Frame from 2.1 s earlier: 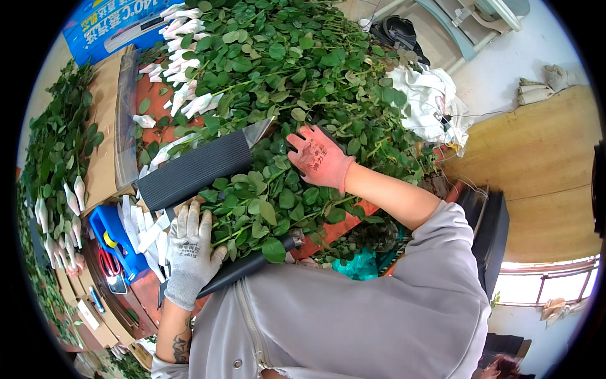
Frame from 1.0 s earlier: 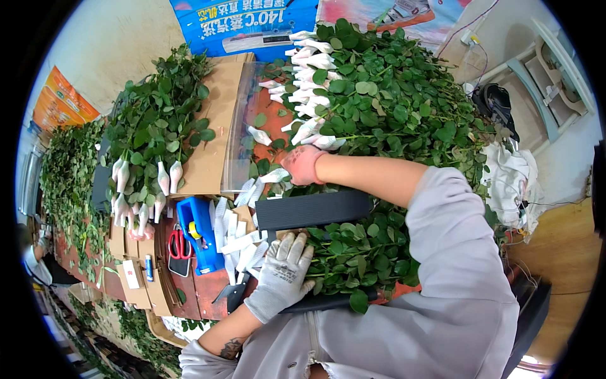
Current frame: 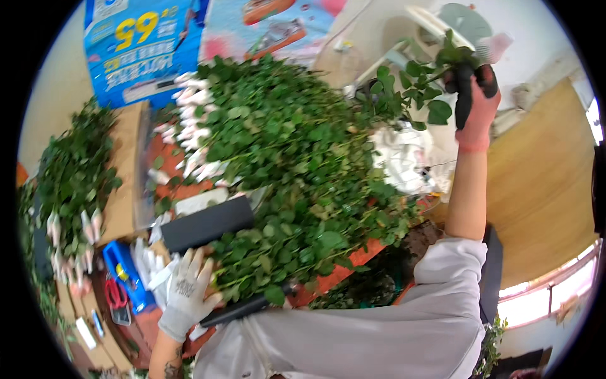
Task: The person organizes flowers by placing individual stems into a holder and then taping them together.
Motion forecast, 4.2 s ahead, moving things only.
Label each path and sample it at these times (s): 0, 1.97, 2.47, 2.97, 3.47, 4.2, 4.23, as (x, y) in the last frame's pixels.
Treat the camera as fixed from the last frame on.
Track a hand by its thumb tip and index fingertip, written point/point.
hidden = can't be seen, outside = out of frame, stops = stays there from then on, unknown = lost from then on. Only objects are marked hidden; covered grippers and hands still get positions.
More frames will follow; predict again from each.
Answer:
pink rose with leafy stem: (490, 48) (412, 134) (199, 252) stops
bunch of pink roses: (244, 268) (244, 268) (244, 276) (224, 283) (223, 277) stops
left hand: (217, 298)/(209, 262) (216, 282)/(207, 259) (229, 292)/(215, 265) (209, 275)/(209, 262) (219, 289)/(217, 280) (213, 294)/(208, 295) (213, 294)/(208, 295)
right hand: (463, 69)/(463, 62) (386, 159)/(377, 132) (234, 250)/(221, 242) (241, 276)/(232, 267) (246, 298)/(244, 289) (244, 298)/(237, 290) (244, 299)/(237, 290)

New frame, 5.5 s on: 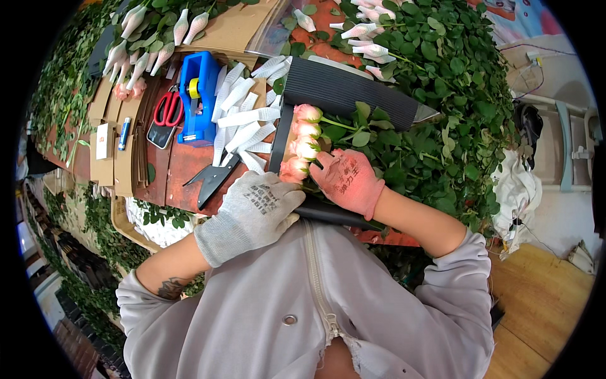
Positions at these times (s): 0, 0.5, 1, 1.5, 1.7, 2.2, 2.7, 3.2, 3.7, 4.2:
bunch of pink roses: (311, 154) (313, 156) (319, 159) (325, 163) (330, 164) (328, 167) (334, 169) (334, 169) hidden hidden
black corrugated wrapping sheet: (347, 99) (347, 99) (347, 99) (347, 99) (347, 99) (347, 99) (347, 99) (315, 177) (324, 150) (323, 145)
left hand: (293, 221)/(299, 196) (301, 219)/(305, 188) (316, 204)/(312, 164) (319, 198)/(313, 157) (321, 194)/(315, 151) (304, 174)/(308, 141) (255, 223)/(261, 205) (248, 170)/(262, 165) (295, 112)/(294, 96) (296, 108)/(293, 105)
right hand: (324, 183)/(325, 174) (329, 171)/(333, 153) (327, 167)/(330, 152) (333, 154)/(332, 139) (338, 143)/(336, 123) (348, 142)/(341, 127) (422, 223)/(427, 189) (371, 213)/(377, 190) (362, 140)/(377, 120) (315, 178)/(314, 140)

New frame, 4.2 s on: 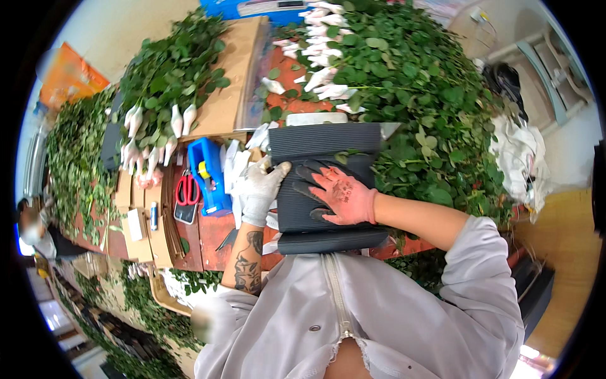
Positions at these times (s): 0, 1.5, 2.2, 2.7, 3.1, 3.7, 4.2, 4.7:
black plier stapler: (228, 239) (234, 244) (242, 155) (247, 150) (248, 150) (196, 262) (201, 219) (201, 219)
left hand: (291, 165)/(289, 163) (254, 262)/(260, 243) (232, 170)/(216, 139) (234, 160)/(225, 133) (239, 147)/(226, 133) (210, 255)/(188, 246) (203, 191)/(184, 178) (135, 246)/(121, 247)
right hand: (324, 217)/(315, 186) (321, 223)/(316, 186) (315, 226)/(310, 193) (313, 226)/(307, 193) (314, 227)/(310, 194) (322, 225)/(318, 189) (333, 216)/(327, 179) (334, 218)/(330, 181)

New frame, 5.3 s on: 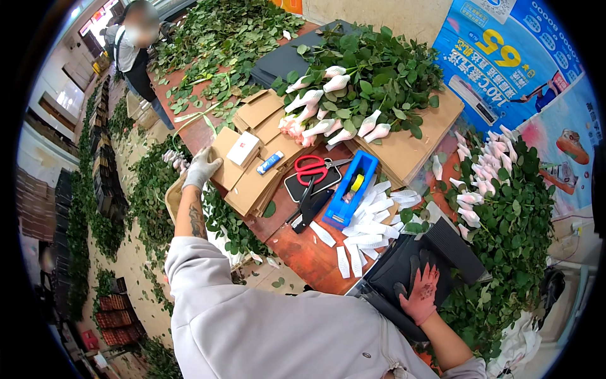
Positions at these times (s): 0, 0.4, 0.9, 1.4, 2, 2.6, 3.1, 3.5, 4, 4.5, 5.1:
small brown cardboard piece: (224, 145) (225, 145) (224, 143) (208, 110) (426, 296) (416, 274) (413, 269) (415, 277) stops
left hand: (221, 161)/(210, 147) (219, 161)/(208, 143) (223, 160)/(211, 143) (207, 145)/(222, 124) (381, 281)/(391, 268) (385, 310)/(405, 292) (383, 307)/(400, 292) (387, 357)/(397, 348) (378, 368)/(384, 360) (301, 177)/(292, 163) (301, 177)/(296, 154)
right hand: (398, 297)/(418, 270) (399, 298)/(420, 270) (399, 297)/(420, 270) (396, 299)/(418, 270) (441, 298)/(431, 299) (426, 274)/(428, 275) (421, 273)/(430, 272) (351, 340)/(339, 316) (351, 338)/(348, 318) (409, 319)/(426, 303) (397, 315)/(416, 301)

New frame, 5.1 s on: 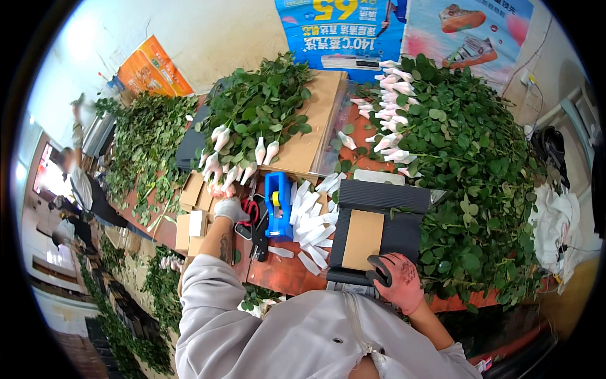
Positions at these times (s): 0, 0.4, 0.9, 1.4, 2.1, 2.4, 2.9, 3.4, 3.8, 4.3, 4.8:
black plier stapler: (259, 237) (259, 237) (259, 237) (260, 236) (303, 215) (303, 195) (306, 204) stops
red-handled scissors: (250, 209) (234, 227) (310, 209) (326, 201) stops
left hand: (247, 219)/(235, 205) (233, 230)/(237, 228) (306, 227)/(304, 218) (266, 260)/(248, 240) (309, 246)/(309, 243) (318, 211)/(313, 209) (280, 234)/(280, 220) (260, 224)/(237, 207) (249, 231)/(234, 220) (246, 211)/(243, 212) (249, 213)/(243, 214)

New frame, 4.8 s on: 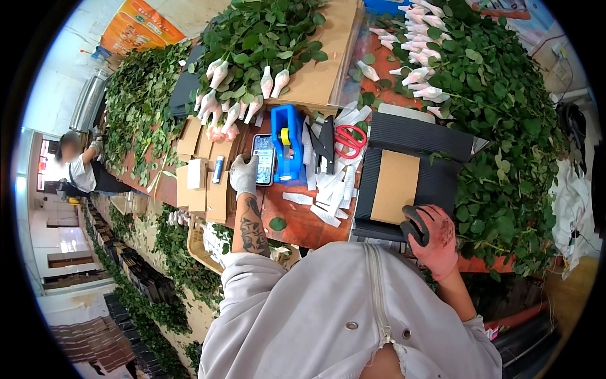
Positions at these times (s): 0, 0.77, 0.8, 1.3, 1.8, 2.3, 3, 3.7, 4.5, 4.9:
left hand: (255, 157)/(249, 158) (258, 168)/(250, 156) (258, 168)/(250, 156) (253, 166)/(247, 156) (251, 160)/(249, 157) (254, 157)/(248, 155) (273, 201)/(268, 186) (384, 247)/(394, 218) (384, 245)/(393, 216) (382, 243)/(388, 217)
right hand: (411, 236)/(417, 211) (410, 235)/(418, 211) (410, 235)/(418, 211) (410, 236)/(417, 210) (409, 236)/(416, 211) (410, 235)/(417, 211) (410, 238)/(417, 214) (415, 222)/(425, 192) (401, 222)/(399, 191) (449, 99)/(445, 82)

